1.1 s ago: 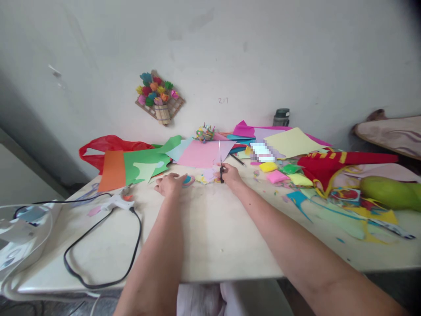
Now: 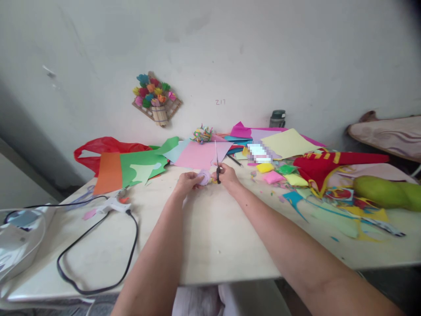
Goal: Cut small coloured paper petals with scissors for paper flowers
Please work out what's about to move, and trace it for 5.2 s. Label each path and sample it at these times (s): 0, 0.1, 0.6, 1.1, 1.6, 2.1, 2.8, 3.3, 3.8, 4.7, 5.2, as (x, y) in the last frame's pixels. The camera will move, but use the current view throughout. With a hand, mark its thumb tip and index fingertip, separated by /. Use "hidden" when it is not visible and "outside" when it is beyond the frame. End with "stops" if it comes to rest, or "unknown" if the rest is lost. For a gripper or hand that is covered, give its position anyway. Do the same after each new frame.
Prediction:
black-handled scissors: (218, 167) (218, 166) (221, 165) (216, 166) (221, 163) (212, 173) (211, 177) stops
rounded lilac paper petal: (204, 178) (204, 177) (196, 173) (195, 173) (202, 177) (195, 172) stops
left hand: (205, 176)/(201, 181) (205, 176)/(200, 180) (201, 171)/(196, 174) (198, 169)/(197, 170) (206, 174)/(206, 175) (198, 170)/(198, 171) stops
right hand: (210, 173)/(213, 164) (211, 172)/(214, 164) (217, 174)/(218, 168) (214, 175)/(216, 171) (216, 171)/(219, 166) (208, 178)/(209, 179) (208, 181)/(211, 185) (208, 180)/(212, 185) (208, 180)/(213, 185) (209, 183)/(211, 184) (210, 184)/(210, 184)

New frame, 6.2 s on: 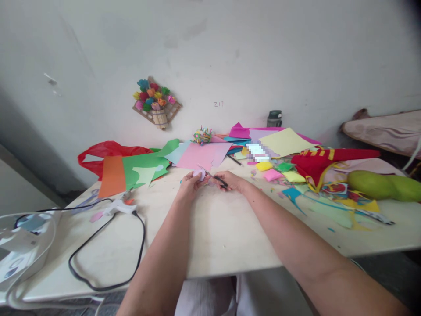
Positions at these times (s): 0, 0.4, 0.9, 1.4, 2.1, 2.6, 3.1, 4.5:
right hand: (211, 180)/(215, 184) (211, 180)/(215, 184) (211, 181)/(214, 184) (212, 183)/(212, 184) (208, 180)/(212, 183) (206, 182)/(208, 183) (206, 182)/(208, 176) (211, 178)/(213, 181)

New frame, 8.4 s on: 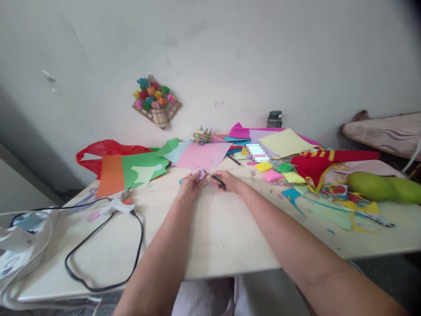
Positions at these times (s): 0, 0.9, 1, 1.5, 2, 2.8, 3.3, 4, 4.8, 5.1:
right hand: (208, 180)/(211, 180) (208, 180)/(210, 180) (208, 180)/(210, 180) (207, 181)/(210, 180) (208, 178)/(210, 171) (210, 177)/(213, 174) (211, 178)/(215, 182) (210, 180)/(214, 182) (209, 181)/(213, 182) (211, 177)/(214, 178)

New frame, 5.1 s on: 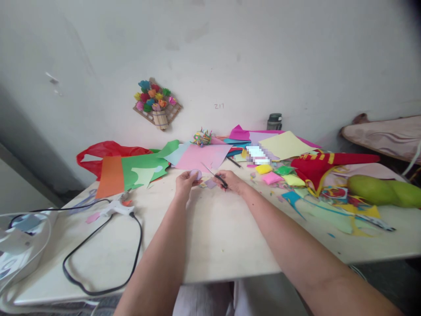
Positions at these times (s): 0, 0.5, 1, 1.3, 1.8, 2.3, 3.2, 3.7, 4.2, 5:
rounded lilac paper petal: (196, 175) (190, 177) (185, 181) (181, 184) stops
small lilac paper piece: (210, 183) (210, 183) (210, 183) (210, 183) (210, 183) (211, 183) (211, 179) (198, 173) stops
left hand: (198, 173)/(197, 173) (188, 173)/(187, 177) (185, 177)/(181, 181) (183, 175)/(181, 181) (204, 179)/(201, 179) (212, 183)/(210, 182) (210, 177)/(205, 178) (202, 171)/(199, 173) stops
right hand: (211, 179)/(214, 180) (213, 175)/(218, 175) (215, 175)/(219, 172) (218, 178)/(220, 171) (218, 179)/(218, 173) (216, 180)/(216, 175) (215, 175)/(218, 169) unknown

